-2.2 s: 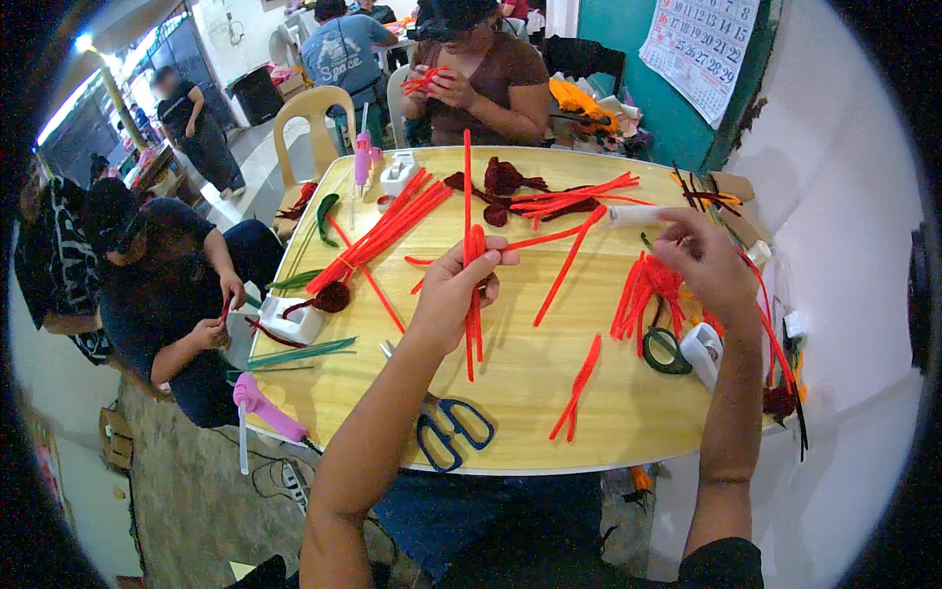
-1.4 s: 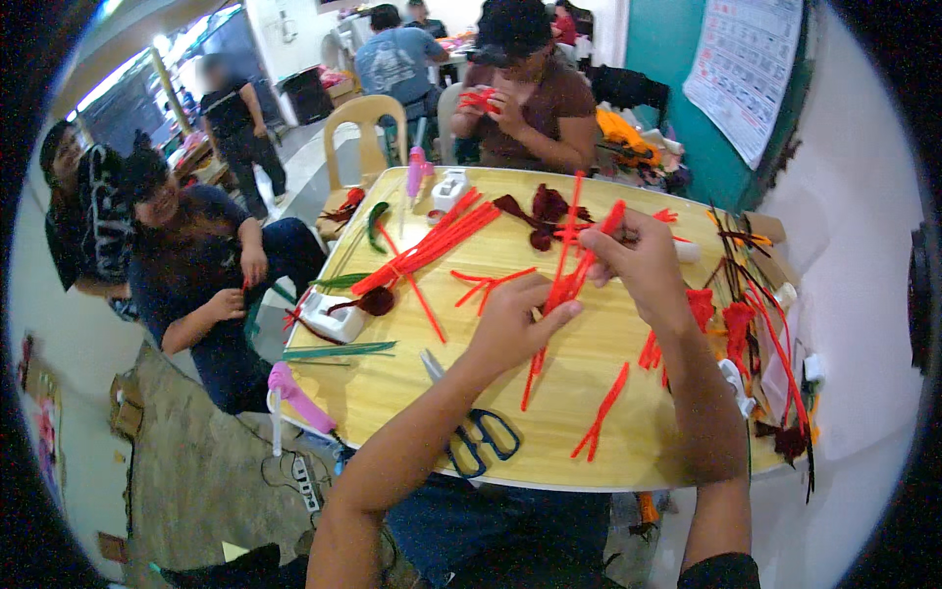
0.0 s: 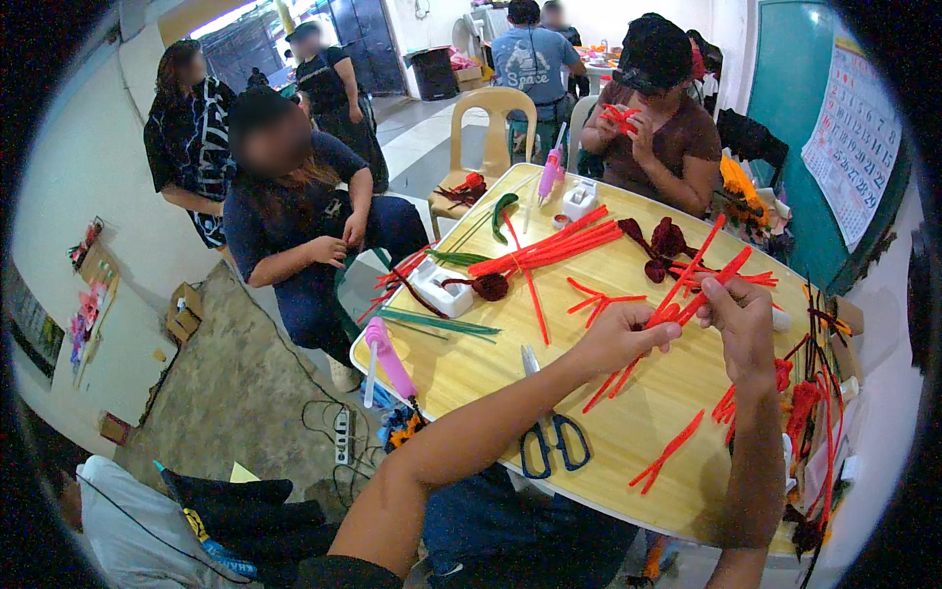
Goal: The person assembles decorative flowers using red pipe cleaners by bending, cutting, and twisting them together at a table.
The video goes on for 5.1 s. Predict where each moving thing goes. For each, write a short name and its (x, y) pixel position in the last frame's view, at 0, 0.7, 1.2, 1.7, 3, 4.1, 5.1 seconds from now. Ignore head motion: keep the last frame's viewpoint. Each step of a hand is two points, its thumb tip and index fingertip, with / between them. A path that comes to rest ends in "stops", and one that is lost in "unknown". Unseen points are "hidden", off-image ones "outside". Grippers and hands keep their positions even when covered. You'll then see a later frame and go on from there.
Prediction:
red pipe cleaner: (706, 292) (716, 286) (672, 331) (660, 342) (661, 376) stops
red pipe cleaner: (664, 309) (658, 294) (643, 302) (640, 313) (710, 297) (735, 309) (732, 316)
left hand: (677, 331)/(667, 342) (662, 312)/(663, 338) (652, 289)/(669, 309) (650, 297)/(646, 321) (664, 316)/(671, 320) (667, 356)/(669, 344) (682, 346)/(667, 368)
right hand: (708, 279)/(698, 283) (727, 271)/(710, 261) (671, 317)/(677, 317) (659, 330)/(667, 343) (740, 266)/(732, 269) (783, 282)/(739, 250) (792, 289)/(786, 287)

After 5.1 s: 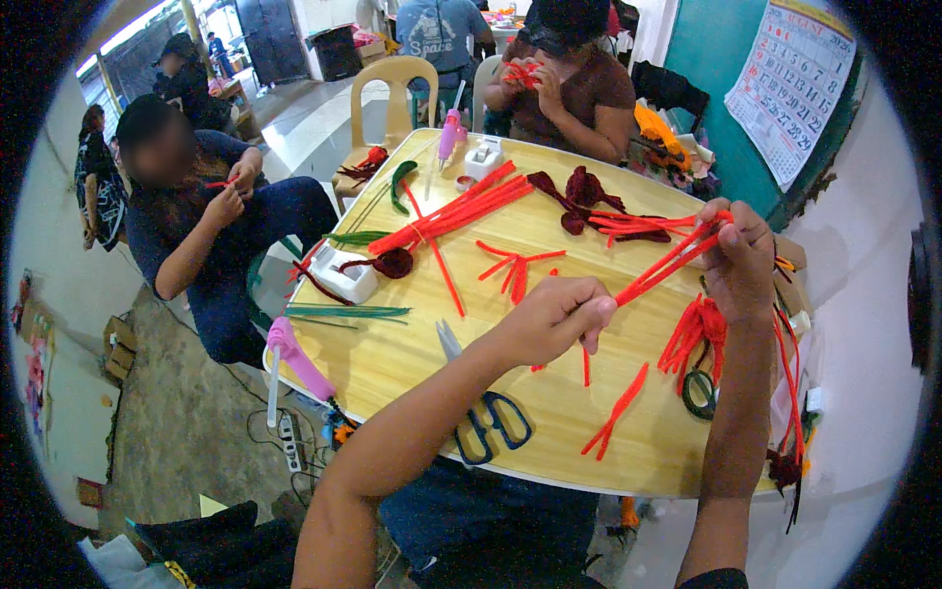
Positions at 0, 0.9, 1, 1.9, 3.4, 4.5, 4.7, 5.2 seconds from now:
red pipe cleaner: (665, 265) (671, 293) (639, 319) (603, 352) stops
red pipe cleaner: hidden hidden hidden hidden hidden (492, 161) (475, 173) (486, 179)
left hand: (610, 302)/(597, 326) (558, 253)/(538, 273) (553, 273)/(529, 278) (480, 227)/(471, 220) (428, 238)/(425, 227) (460, 197)/(457, 190) (445, 203)/(442, 198) (448, 204)/(447, 205)
right hand: (730, 230)/(723, 228) (704, 213)/(691, 206) (665, 251)/(657, 248) (613, 288)/(616, 278) (753, 242)/(753, 227) (613, 245)/(610, 231) (496, 182)/(495, 174) (477, 189)/(474, 183)

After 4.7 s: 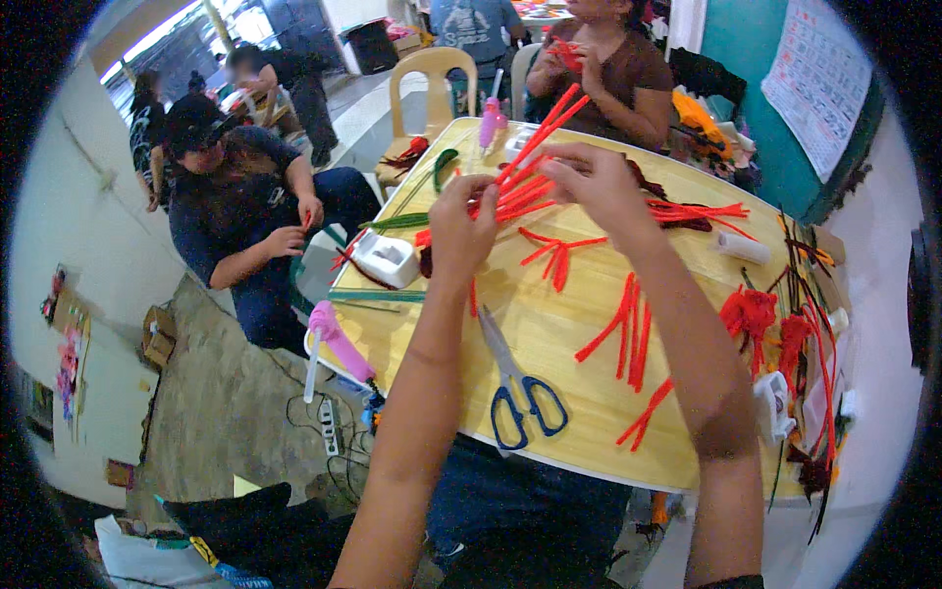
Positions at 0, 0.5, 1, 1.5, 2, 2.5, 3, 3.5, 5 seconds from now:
red pipe cleaner: (523, 159) (534, 165) (600, 135) (679, 186) (654, 243) (644, 255) (645, 241) (655, 245) (663, 240)
tied bundle of red pipe cleaners: (496, 206) (494, 211) (499, 205) (513, 217) stops
left hand: (493, 188)/(490, 183) (495, 189)/(495, 190) (480, 195)/(477, 185) (609, 249)/(614, 253) (620, 260)/(624, 258) (625, 278)/(629, 272) (620, 279)/(625, 254) (619, 287)/(614, 263) (619, 277)/(629, 268)
right hand: (543, 167)/(542, 159) (524, 174)/(522, 168) (616, 116)/(613, 121) (702, 178)/(693, 162) (668, 240)/(662, 219) (667, 235)/(667, 214) (690, 212)/(685, 177) (709, 204)/(670, 201) (718, 196)/(714, 183)

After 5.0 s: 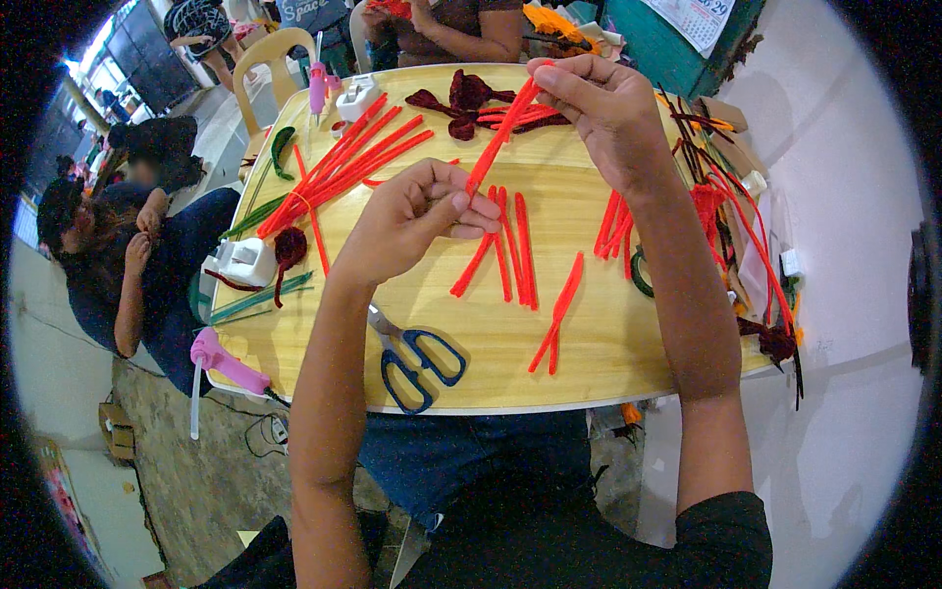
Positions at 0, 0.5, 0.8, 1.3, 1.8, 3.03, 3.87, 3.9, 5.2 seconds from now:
blue-handled scissors: (408, 349) (408, 349) (408, 349) (405, 349) (512, 372) (555, 224) (660, 180) (659, 180) (566, 225)
red pipe cleaner: (480, 256) (480, 256) (480, 256) (480, 256) (480, 256) (480, 256) (480, 256) (480, 256) (472, 191)
red pipe cleaner: (500, 140) (497, 134) (428, 203) (371, 138) (305, 119) (478, 160) (471, 179) stops
left hand: (463, 195)/(475, 182) (463, 195)/(471, 162) (453, 167)/(482, 179) (386, 134)/(378, 122) (316, 127)/(331, 119) (467, 182)/(472, 192) (470, 214)/(447, 196) (475, 216)/(450, 200) (469, 199)/(483, 192)
right hand: (550, 73)/(547, 62) (564, 73)/(568, 45) (482, 112)/(490, 78) (417, 364)/(417, 328) (537, 378)/(515, 355) (596, 223)/(513, 237) (692, 180)/(625, 161) (687, 180)/(620, 161) (590, 227)/(536, 248)

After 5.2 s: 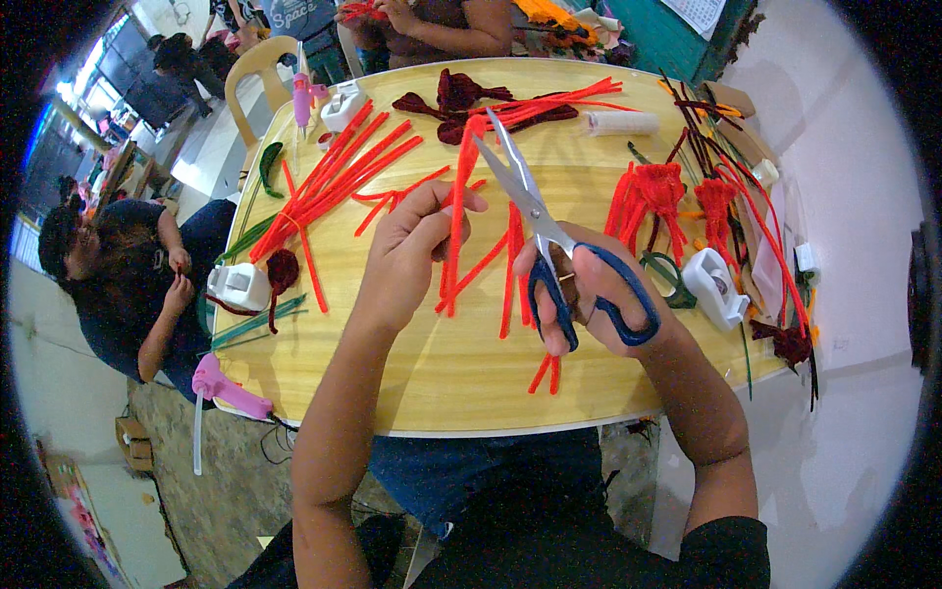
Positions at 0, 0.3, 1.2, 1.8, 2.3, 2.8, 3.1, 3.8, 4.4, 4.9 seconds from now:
blue-handled scissors: (558, 243) (555, 243) (653, 190) (636, 196) (567, 235) (546, 248) (546, 244) (583, 205) (639, 187) (563, 233)
red pipe cleaner: (508, 269) (508, 269) (508, 269) (496, 259) (461, 187) (459, 182) (460, 164) (543, 193) (500, 240) (500, 240)
red pipe cleaner: (458, 206) (456, 180) (472, 209) stops
red pipe cleaner: (524, 280) (524, 280) (524, 280) (524, 280) (524, 280) (524, 280) (524, 280) (524, 280) (524, 280) (462, 174)
left hand: (455, 214)/(472, 204) (465, 195)/(478, 190) (477, 231)/(451, 208) (496, 258)/(475, 248) (454, 198)/(444, 205) (454, 198)/(443, 187) (444, 188)/(440, 182) (510, 226)/(510, 217) (535, 277)/(509, 260) (456, 200)/(446, 202)
right hand: (583, 246)/(528, 267) (577, 245)/(522, 265) (685, 196)/(615, 188) (670, 208)/(594, 197) (606, 234)/(536, 257) (572, 237)/(512, 271) (580, 237)/(512, 269) (634, 199)/(549, 214) (670, 180)/(600, 181) (611, 221)/(528, 253)

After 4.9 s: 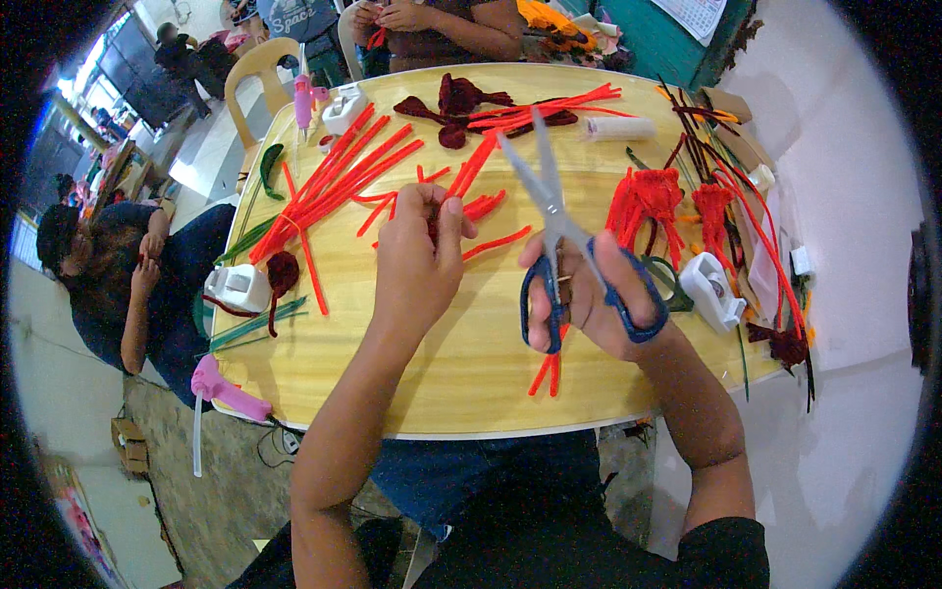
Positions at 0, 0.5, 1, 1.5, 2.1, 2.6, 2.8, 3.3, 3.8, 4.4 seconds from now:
blue-handled scissors: (564, 236) (546, 249) (558, 232) (601, 221) (647, 189) (536, 263) (539, 257) (567, 228) (602, 204) (560, 205)
red pipe cleaner: (478, 208) (478, 208) (478, 208) (478, 208) (478, 208) (478, 208) (478, 208) (478, 208) (467, 213) (494, 256)
red pipe cleaner: (465, 177) (465, 176) (492, 194) (529, 200) (486, 269) (486, 269) (486, 269) (486, 269) (486, 269) (507, 263)
red pipe cleaner: (551, 364) (551, 364) (551, 364) (551, 364) (562, 301) (456, 181) (469, 180) (536, 212) (504, 273) (512, 268)
left hand: (456, 203)/(447, 205) (450, 201)/(437, 199) (470, 215)/(448, 206) (501, 231)/(481, 227) (557, 306)/(542, 299) (452, 198)/(445, 205) (465, 203)/(455, 210) (523, 246)/(512, 250) (462, 231)/(449, 207) (482, 271)/(470, 264)
right hand: (611, 224)/(529, 255) (581, 232)/(508, 276) (603, 217)/(517, 256) (625, 208)/(569, 223) (693, 195)/(607, 182) (566, 256)/(509, 296) (576, 244)/(509, 287) (605, 213)/(541, 248) (587, 223)/(610, 194) (580, 219)/(575, 200)

